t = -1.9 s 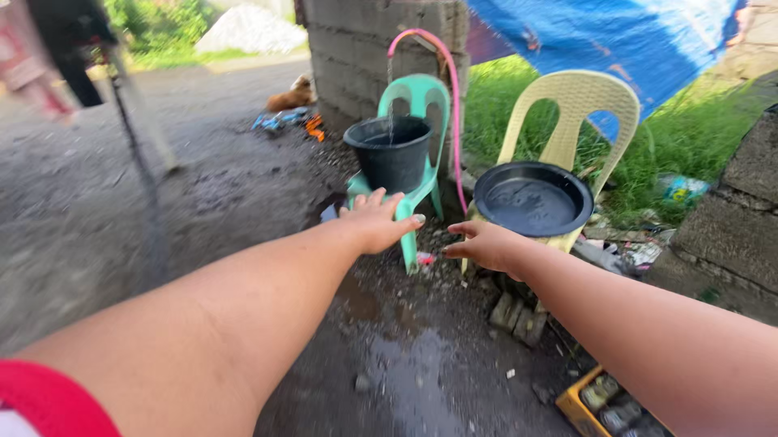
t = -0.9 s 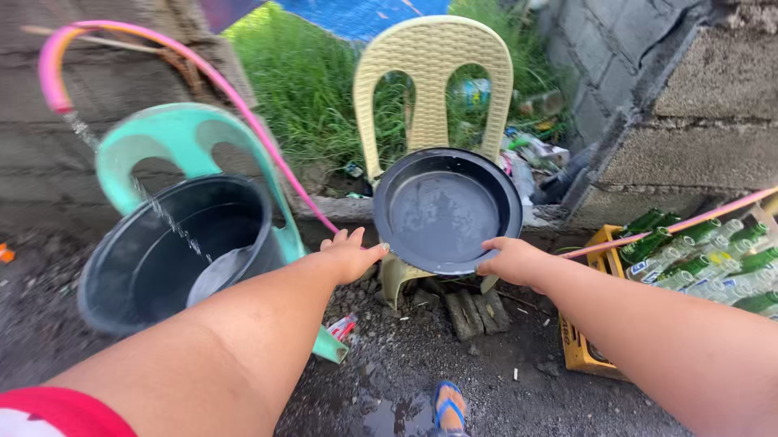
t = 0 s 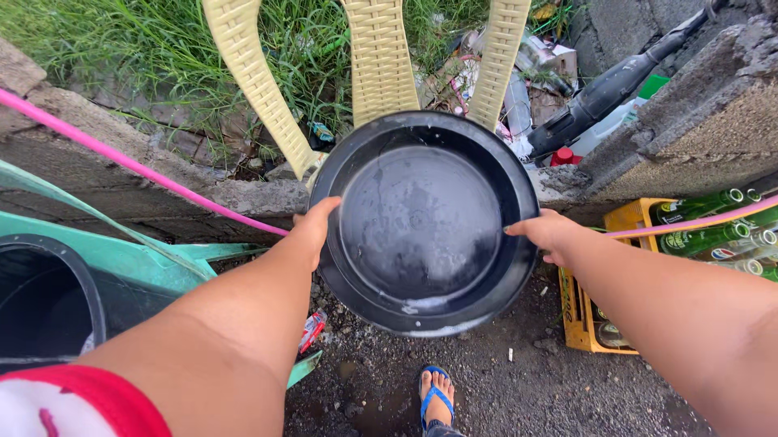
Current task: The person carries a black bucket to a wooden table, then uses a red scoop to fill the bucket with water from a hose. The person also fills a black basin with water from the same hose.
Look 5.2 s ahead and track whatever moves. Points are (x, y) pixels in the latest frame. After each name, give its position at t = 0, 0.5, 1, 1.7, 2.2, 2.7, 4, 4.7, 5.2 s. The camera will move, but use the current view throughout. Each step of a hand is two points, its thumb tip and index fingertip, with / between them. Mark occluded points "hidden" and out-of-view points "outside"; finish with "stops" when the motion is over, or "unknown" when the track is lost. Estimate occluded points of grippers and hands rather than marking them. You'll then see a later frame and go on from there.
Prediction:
shallow black plastic basin: (422, 225) (337, 212) (62, 375) (72, 354) (43, 361) outside outside (17, 425) (25, 417)
left hand: (340, 202)/(313, 216) (157, 178)/(145, 174) outside outside outside (12, 266)/(43, 267) (69, 257)/(54, 277) (6, 325)/(51, 285) (5, 325)/(51, 283)
right hand: (511, 233)/(531, 220) (477, 216)/(486, 204) (269, 314)/(306, 292) (240, 357)/(264, 331) outside/(246, 429) outside (14, 289)/(1, 275) (87, 322)/(110, 282) (140, 306)/(167, 272)

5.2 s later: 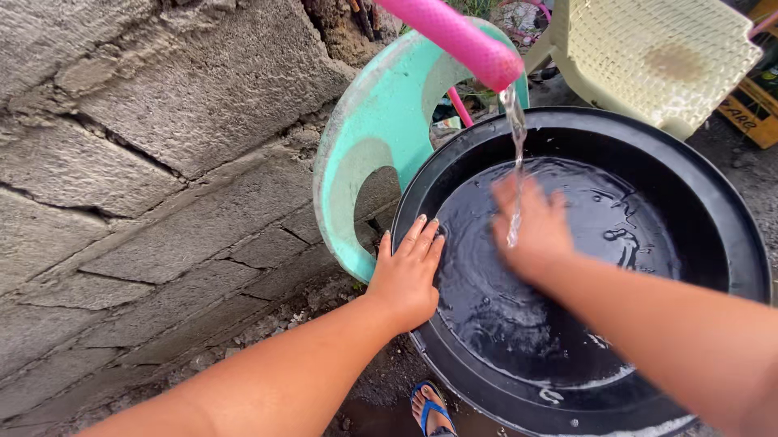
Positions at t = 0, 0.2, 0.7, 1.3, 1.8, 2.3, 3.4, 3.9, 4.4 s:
shallow black plastic basin: (574, 269) (562, 262) (535, 283) (512, 274) (522, 275) (525, 270) (516, 280) (534, 286) (524, 285)
left hand: (429, 288)/(437, 239) (424, 283)/(431, 235) (576, 354)/(587, 299) (622, 296)/(651, 258) (528, 289)/(496, 245) (490, 228)/(465, 186) (609, 185)/(601, 118) (433, 260)/(427, 214) (523, 271)/(511, 230)
right hand: (500, 224)/(502, 187) (500, 310)/(479, 267) (656, 232)/(657, 180) (684, 243)/(700, 176) (681, 243)/(695, 181) (683, 236)/(696, 173) (682, 242)/(700, 179) (677, 237)/(685, 177) (680, 239)/(691, 177)

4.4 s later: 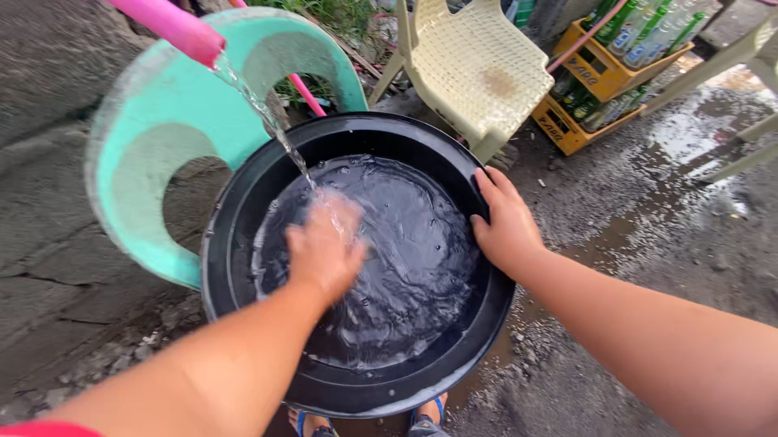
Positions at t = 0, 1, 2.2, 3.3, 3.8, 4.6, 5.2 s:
shallow black plastic basin: (360, 262) (358, 264) (385, 246) (419, 90) (416, 115) (385, 256) (400, 224)
left hand: (362, 250)/(355, 214) (297, 193)/(305, 147) (254, 235)/(207, 187) (404, 294)/(390, 241) (381, 265)/(365, 229) (212, 178)/(204, 190) (214, 168)/(212, 188)
right hand: (474, 217)/(480, 166) (481, 228)/(484, 181) (498, 176)/(515, 146) (542, 174)/(553, 155) (531, 187)/(542, 169) (511, 245)/(506, 245) (530, 215)/(531, 196)

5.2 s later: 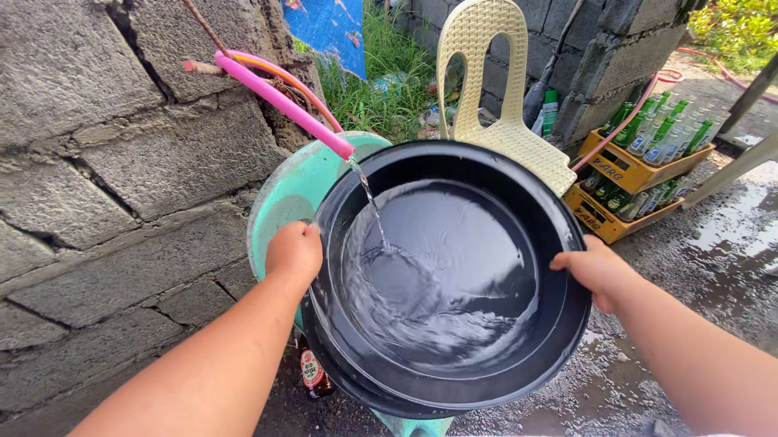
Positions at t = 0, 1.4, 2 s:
shallow black plastic basin: (445, 269) (488, 178) (517, 176)
left hand: (315, 227)/(310, 242) (350, 216)/(378, 235) (358, 202)/(394, 216)
right hand: (553, 263)/(554, 250) (601, 189)/(627, 176) (657, 202)/(687, 194)

